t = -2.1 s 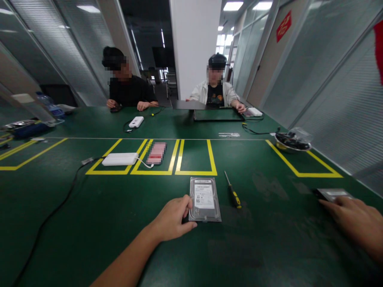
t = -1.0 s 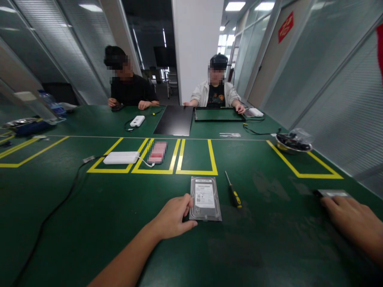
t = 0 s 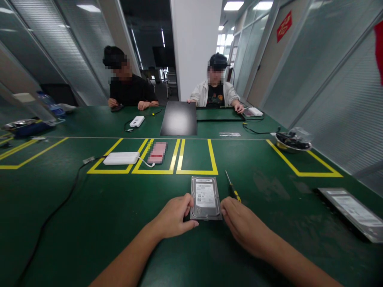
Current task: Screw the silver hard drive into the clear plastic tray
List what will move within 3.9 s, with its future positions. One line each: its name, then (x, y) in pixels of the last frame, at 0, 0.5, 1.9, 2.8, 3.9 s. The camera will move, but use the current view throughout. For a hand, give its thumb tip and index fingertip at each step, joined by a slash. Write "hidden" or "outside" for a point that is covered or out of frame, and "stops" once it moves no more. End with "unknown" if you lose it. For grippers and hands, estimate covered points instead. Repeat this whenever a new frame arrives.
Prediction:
left hand: (196, 225)/(191, 212) (204, 219)/(210, 212) (196, 205)/(196, 209) (198, 204)/(200, 205) (202, 210)/(204, 212)
right hand: (223, 210)/(222, 216) (203, 208)/(205, 219) (280, 184)/(276, 179) (222, 219)/(217, 208) (222, 219)/(216, 208)

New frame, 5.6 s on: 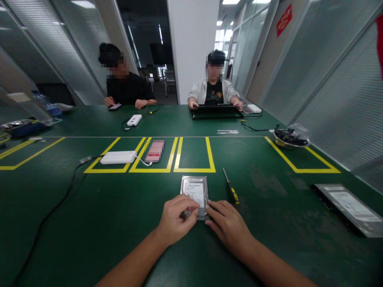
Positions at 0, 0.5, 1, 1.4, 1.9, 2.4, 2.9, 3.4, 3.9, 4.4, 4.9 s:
left hand: (195, 210)/(200, 209) (201, 212)/(203, 215) (208, 217)/(209, 219) (208, 219)/(210, 220) (207, 218)/(210, 219) (208, 218)/(210, 220) (207, 218)/(209, 219) (207, 217)/(209, 217) (205, 215)/(208, 217) (208, 216)/(210, 217) (209, 217)/(211, 219)
right hand: (209, 219)/(204, 208) (208, 218)/(204, 207) (215, 217)/(208, 208) (217, 215)/(210, 208) (218, 215)/(212, 208) (219, 215)/(212, 208) (219, 215)/(212, 208) (219, 215)/(212, 208) (220, 215)/(214, 208) (220, 214)/(214, 207) (225, 206)/(221, 198)

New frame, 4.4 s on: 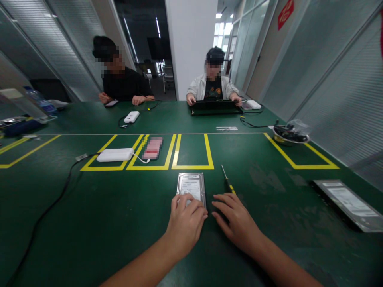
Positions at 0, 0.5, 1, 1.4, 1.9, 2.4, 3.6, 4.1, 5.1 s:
black and yellow screwdriver: (230, 187) (230, 187) (229, 187) (242, 179) (240, 182) (231, 199) (209, 205) (206, 208) (211, 205)
right hand: (218, 211)/(212, 204) (223, 202)/(219, 195) (231, 195)/(230, 187) (246, 182)/(246, 176) (250, 183)/(248, 172) (237, 201)/(242, 186) (220, 209)/(205, 198) (211, 212)/(200, 207) (219, 211)/(210, 210)

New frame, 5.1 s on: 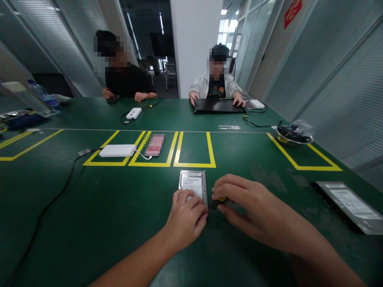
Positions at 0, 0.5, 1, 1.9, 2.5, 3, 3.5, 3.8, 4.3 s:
black and yellow screwdriver: (217, 202) (216, 201) (239, 197) (237, 209) (229, 209) (221, 216) (226, 214) (223, 213) (213, 200)
right hand: (223, 207)/(215, 206) (222, 204)/(215, 199) (248, 205)/(242, 190) (249, 212)/(246, 200) (236, 212)/(229, 198) (225, 222)/(221, 213) (236, 222)/(233, 209) (233, 218)/(226, 206) (217, 203)/(210, 196)

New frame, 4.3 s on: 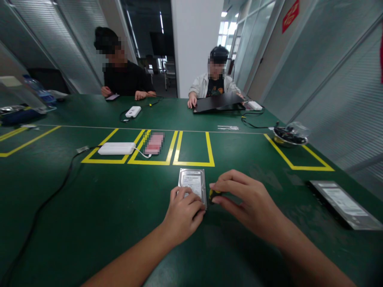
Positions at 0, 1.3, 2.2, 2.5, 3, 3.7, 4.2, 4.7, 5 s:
right hand: (217, 198)/(210, 191) (221, 197)/(215, 200) (216, 197)/(211, 195) (218, 197)/(210, 192) (218, 194)/(213, 192) (219, 193)/(214, 189) stops

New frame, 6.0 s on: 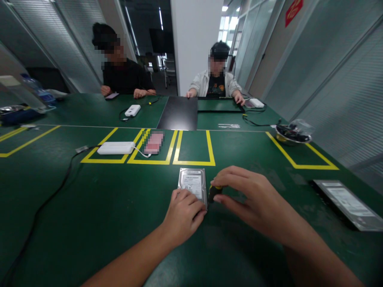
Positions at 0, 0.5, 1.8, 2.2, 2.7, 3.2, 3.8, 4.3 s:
right hand: (220, 195)/(213, 190) (223, 193)/(212, 189) (221, 196)/(212, 195) (223, 194)/(208, 192) (222, 197)/(207, 190) (222, 199)/(212, 200) (223, 195)/(209, 196) (222, 196)/(214, 198)

